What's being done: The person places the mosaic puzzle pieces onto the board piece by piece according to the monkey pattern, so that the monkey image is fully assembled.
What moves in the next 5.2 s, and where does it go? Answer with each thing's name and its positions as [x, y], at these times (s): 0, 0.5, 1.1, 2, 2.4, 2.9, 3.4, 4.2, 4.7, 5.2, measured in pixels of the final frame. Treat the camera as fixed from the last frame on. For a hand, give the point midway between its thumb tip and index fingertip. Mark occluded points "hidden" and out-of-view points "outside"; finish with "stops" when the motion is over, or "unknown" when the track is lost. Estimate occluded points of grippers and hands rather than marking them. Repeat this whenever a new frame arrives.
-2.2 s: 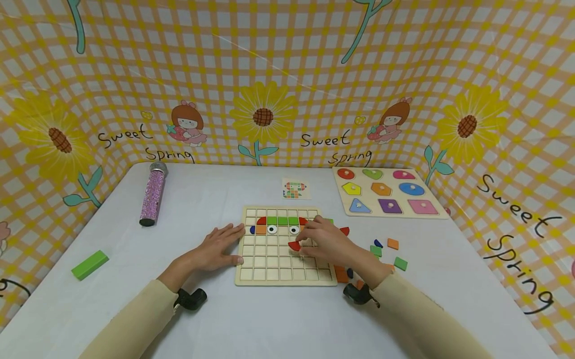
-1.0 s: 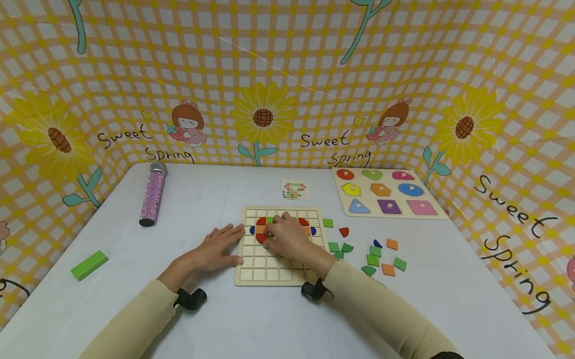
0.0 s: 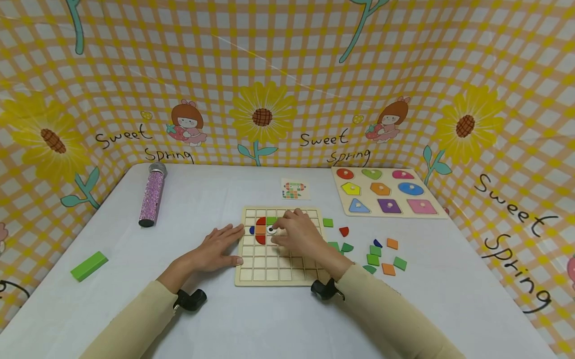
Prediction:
light green square tile: [373, 259] [373, 259] [373, 259] [373, 259] [373, 259] [373, 259] [372, 258] [346, 252] [297, 241] [275, 237]
right hand: [289, 234] [322, 226] [354, 225] [393, 258] [401, 266] [399, 265] [389, 260] [364, 253] [316, 241] [294, 235]

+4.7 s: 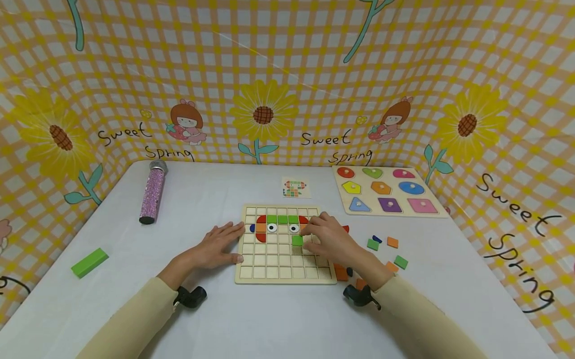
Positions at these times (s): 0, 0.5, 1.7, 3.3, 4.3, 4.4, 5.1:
light green square tile: [297, 240] [275, 236] stops
right hand: [317, 241] [295, 234] [292, 237] [344, 221] [388, 245] stops

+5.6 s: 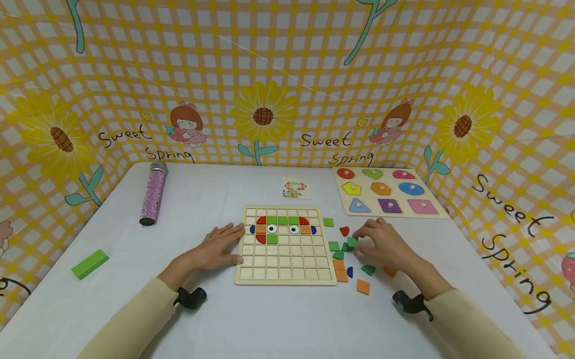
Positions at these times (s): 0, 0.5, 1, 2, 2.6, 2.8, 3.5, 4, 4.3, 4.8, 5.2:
green square tile: [351, 241] [313, 241] [296, 239] stops
right hand: [368, 242] [329, 241] [313, 239] [311, 240] [316, 236] [327, 232] [370, 234] [390, 248] [391, 256] [375, 245] [362, 235]

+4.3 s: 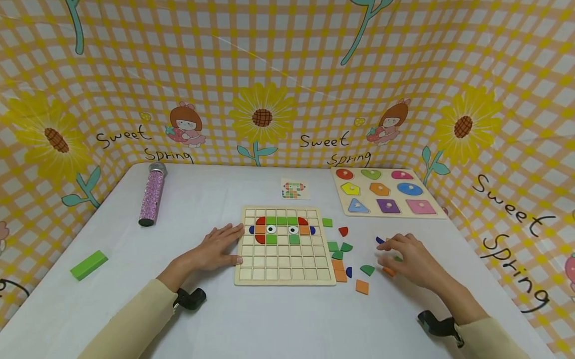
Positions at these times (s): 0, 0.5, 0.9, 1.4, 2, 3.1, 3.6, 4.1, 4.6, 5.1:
red quarter-circle tile: [343, 230] [343, 230] [343, 230] [343, 230] [344, 231] [307, 236] stops
right hand: [391, 255] [375, 245] [361, 235] [355, 233] [355, 233] [319, 238] [317, 240] [323, 236] [346, 238] [366, 248]

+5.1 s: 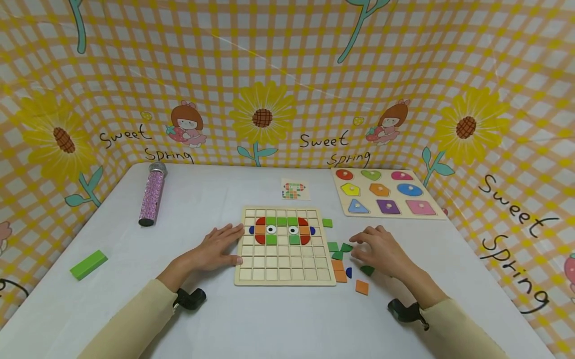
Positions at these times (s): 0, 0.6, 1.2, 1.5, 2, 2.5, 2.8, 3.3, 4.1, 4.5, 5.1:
dark green quarter-circle tile: [346, 247] [347, 248] [350, 249] [351, 251] [343, 249] [293, 246] [272, 246] [260, 249] stops
right hand: [365, 247] [361, 249] [365, 248] [365, 248] [359, 247] [311, 246] [291, 246] [279, 247] [278, 248] [282, 247] [334, 242]

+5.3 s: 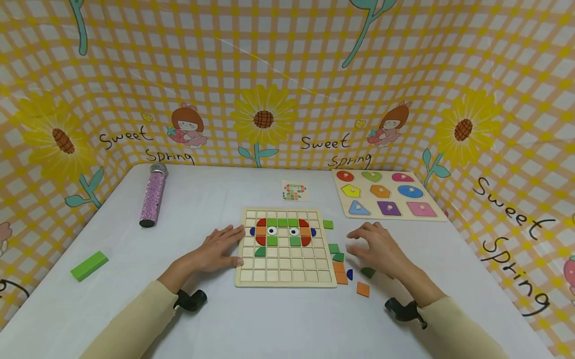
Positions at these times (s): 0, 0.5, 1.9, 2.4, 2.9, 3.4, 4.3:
orange square tile: [392, 245] [393, 245] [353, 241] [300, 248] [277, 251] [272, 250] [272, 252]
right hand: [361, 243] [397, 244] [369, 243] [316, 248] [293, 249] [289, 250] [326, 249]

